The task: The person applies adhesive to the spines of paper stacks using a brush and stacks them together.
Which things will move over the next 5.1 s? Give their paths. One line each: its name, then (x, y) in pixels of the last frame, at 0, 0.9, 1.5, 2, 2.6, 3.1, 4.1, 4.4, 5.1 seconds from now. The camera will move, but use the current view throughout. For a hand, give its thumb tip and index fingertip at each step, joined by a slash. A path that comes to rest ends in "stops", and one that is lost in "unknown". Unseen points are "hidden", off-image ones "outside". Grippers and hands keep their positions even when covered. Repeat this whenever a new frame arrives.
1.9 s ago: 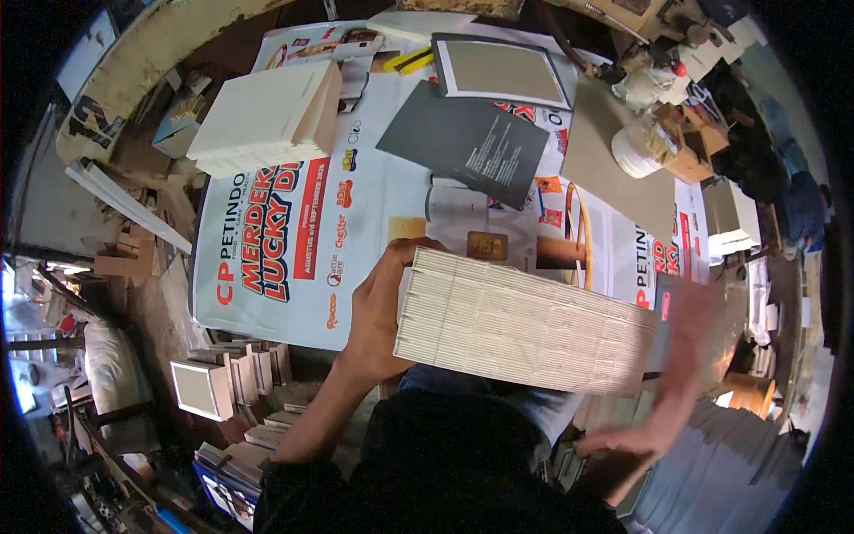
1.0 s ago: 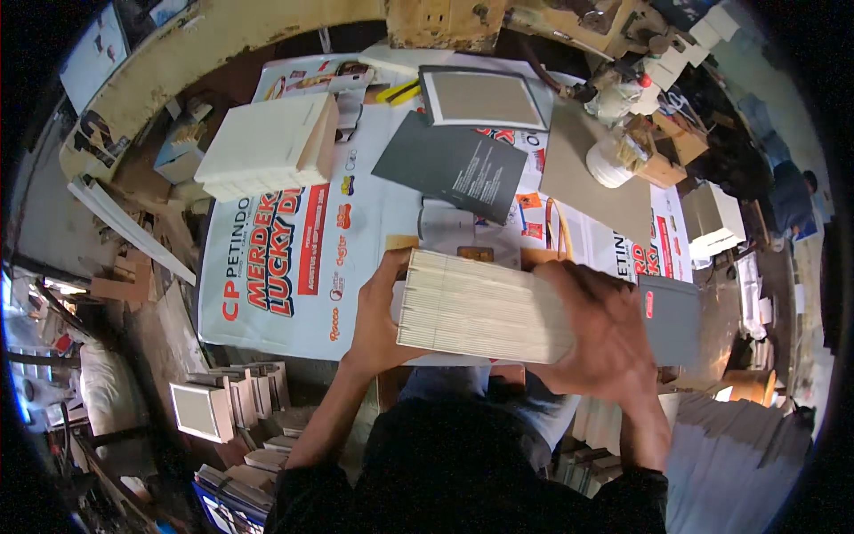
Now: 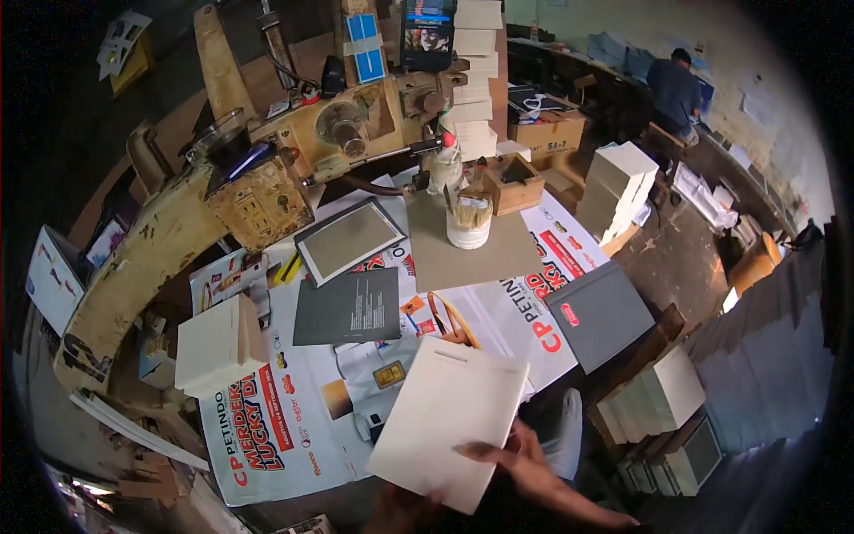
thick stack of sewn cream paper: (450, 421) (443, 400) (442, 413) (445, 414) (447, 412) (446, 415) (448, 417) (441, 417) (451, 406)
left hand: (429, 489)/(414, 470) (358, 418)/(354, 404) (334, 445)/(333, 435) (335, 444)/(333, 433) (344, 441)/(345, 430) (341, 445)/(332, 432) (356, 445)/(340, 433) (370, 446)/(352, 435) (367, 442)/(363, 422)
right hand: (476, 454)/(481, 420) (508, 448)/(526, 406) (436, 500)/(399, 488) (517, 436)/(534, 398) (448, 483)/(421, 452) (498, 448)/(519, 380) (511, 429)/(504, 392) (512, 428)/(502, 384) (435, 485)/(414, 460)

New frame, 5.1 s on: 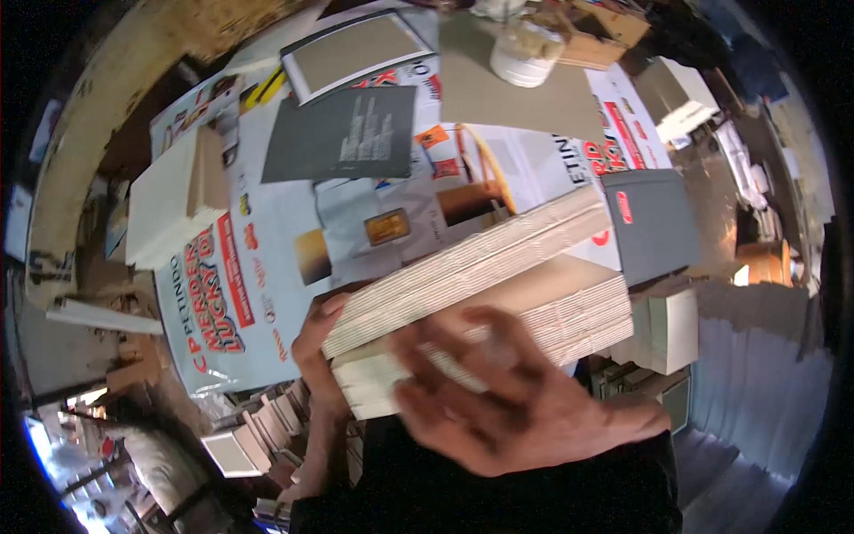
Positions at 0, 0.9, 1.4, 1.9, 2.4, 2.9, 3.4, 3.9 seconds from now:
thick stack of sewn cream paper: (474, 296) (461, 320) (456, 321) (485, 313) (481, 298) (496, 282) (420, 241) (442, 264)
left hand: (345, 331)/(342, 297) (358, 331)/(325, 300) (372, 335)/(307, 276) (397, 344)/(371, 308) (513, 432)/(318, 193) (496, 331)/(475, 225) (413, 306)/(373, 261) (412, 320)/(387, 275)
right hand: (439, 418)/(417, 385) (556, 360)/(564, 263) (557, 347)/(550, 290) (567, 331)/(607, 212) (569, 315)/(609, 197) (580, 342)/(622, 204) (482, 331)/(510, 223) (487, 316)/(511, 205)

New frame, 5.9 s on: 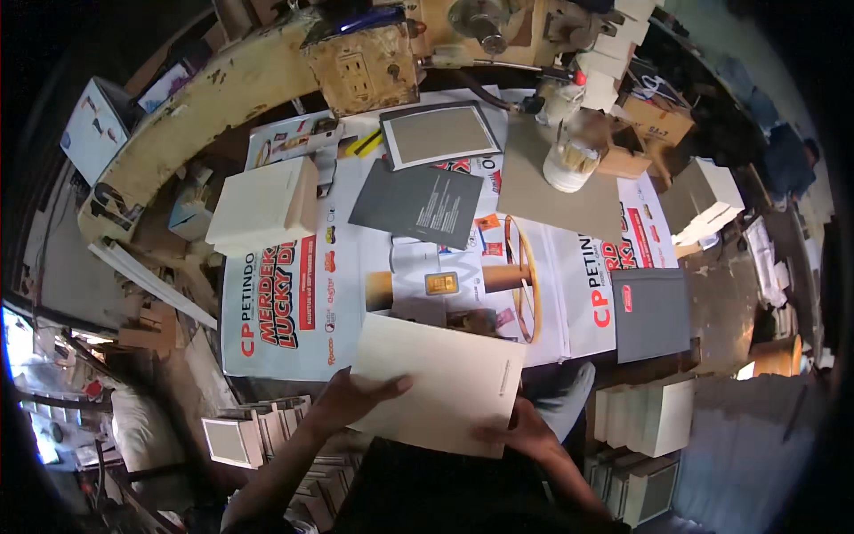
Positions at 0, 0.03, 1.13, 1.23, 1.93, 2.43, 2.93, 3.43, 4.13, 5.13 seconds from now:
thick stack of sewn cream paper: (435, 384) (435, 383) (455, 340) (473, 344) (476, 301) (443, 313) (484, 312) (478, 318) (470, 344) (665, 311)
left hand: (410, 384)/(392, 359) (410, 384)/(392, 359) (404, 321)/(389, 302) (423, 321)/(400, 288) (445, 305)/(413, 229) (399, 322)/(360, 216) (432, 347)/(422, 234) (408, 343)/(397, 326) (389, 369)/(381, 347) (638, 324)/(616, 312)
right hand: (477, 436)/(480, 408) (475, 433)/(478, 401) (521, 337)/(536, 295) (526, 342)/(542, 296) (486, 332)/(505, 265) (476, 356)/(503, 301) (496, 367)/(507, 323) (511, 285)/(526, 260) (509, 396)/(509, 384) (691, 328)/(684, 317)

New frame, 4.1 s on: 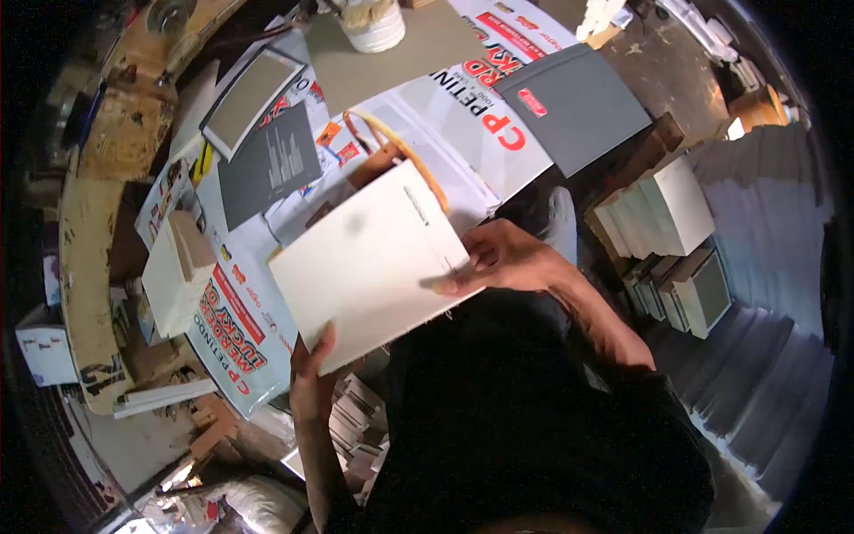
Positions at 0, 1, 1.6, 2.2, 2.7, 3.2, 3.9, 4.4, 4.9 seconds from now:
thick stack of sewn cream paper: (374, 264) (629, 94) (629, 93) (631, 98) (629, 99) (605, 89) (564, 74) stops
left hand: (327, 335)/(323, 313) (560, 124)/(532, 125) (546, 117)/(518, 126) (534, 92)/(505, 87) (541, 90)/(508, 96) (526, 66)/(505, 93) (475, 63)/(493, 79) (486, 71)/(493, 80) (489, 71)/(488, 83)
right hand: (446, 292)/(455, 272) (636, 98)/(622, 92) (637, 99)/(631, 89) (633, 170)/(632, 158) (588, 193)/(597, 176) (639, 186)/(641, 172) unknown

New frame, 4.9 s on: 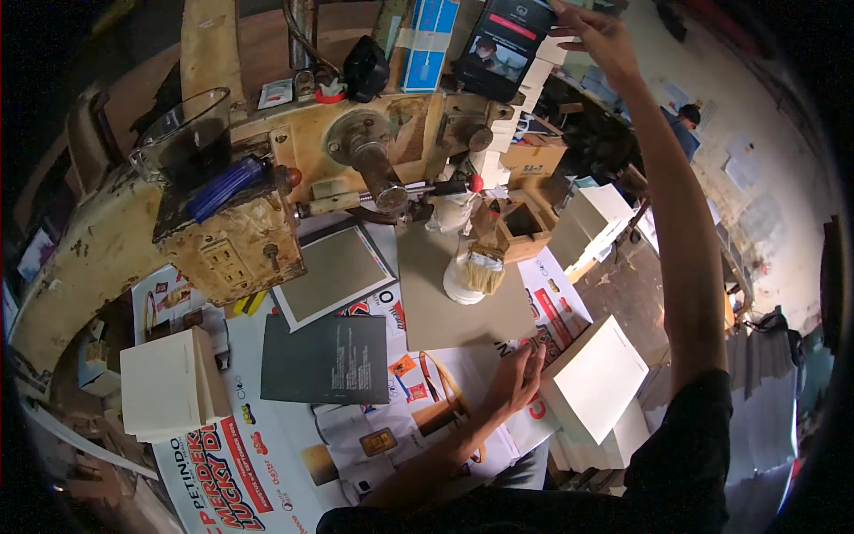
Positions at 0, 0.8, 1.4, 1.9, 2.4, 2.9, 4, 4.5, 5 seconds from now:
wide glue brush: (483, 262) (483, 262) (483, 262) (483, 262) (483, 262) (483, 262) (482, 253) (492, 244) (529, 272)
left hand: (541, 352)/(534, 358) (539, 362)/(547, 342) (547, 359)/(547, 347) (549, 355)/(541, 360) (544, 353)/(536, 364) (545, 359)/(545, 354) (487, 299)/(432, 252) stops
right hand: (563, 9)/(553, 7) (560, 13)/(556, 8) (570, 30)/(589, 7) outside/(494, 499) outside (528, 97)/(547, 64) (482, 220)/(502, 220) (472, 238)/(488, 222) (529, 276)/(534, 262)

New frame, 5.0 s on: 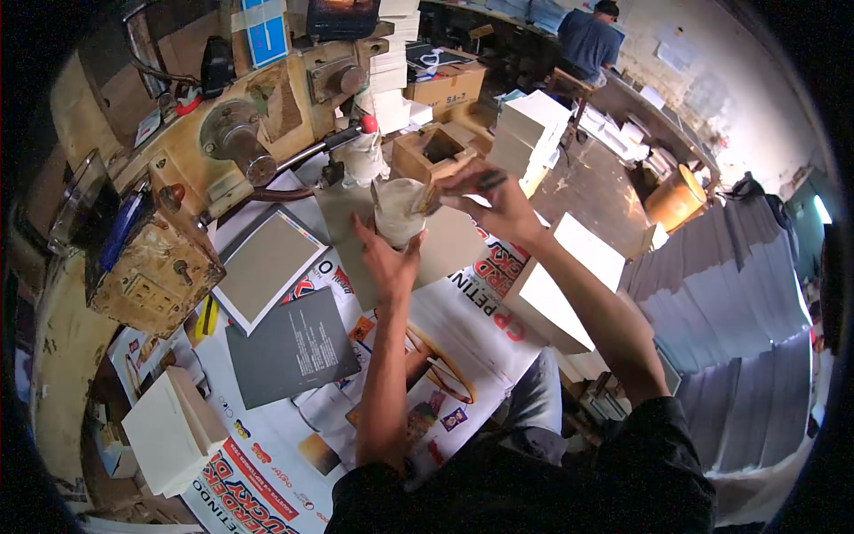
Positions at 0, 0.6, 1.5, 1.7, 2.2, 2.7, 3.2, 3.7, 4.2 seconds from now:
wide glue brush: (447, 192) (491, 177) (662, 319) (646, 358) (585, 342) (610, 303) (623, 285) (626, 284) (571, 379)
left hand: (425, 234)/(356, 212) (427, 233)/(358, 210) (528, 242)/(517, 220) (602, 275)/(612, 254) (590, 286)/(601, 270) (595, 285)/(600, 268) (592, 287)/(592, 268) stops
right hand: (454, 197)/(454, 182) (495, 169)/(501, 167) (683, 324)/(680, 314) (659, 367)/(660, 359) (599, 346)/(607, 340) (612, 314)/(620, 311) (621, 293)/(624, 291) (621, 289)/(625, 285) (612, 370)/(620, 364)

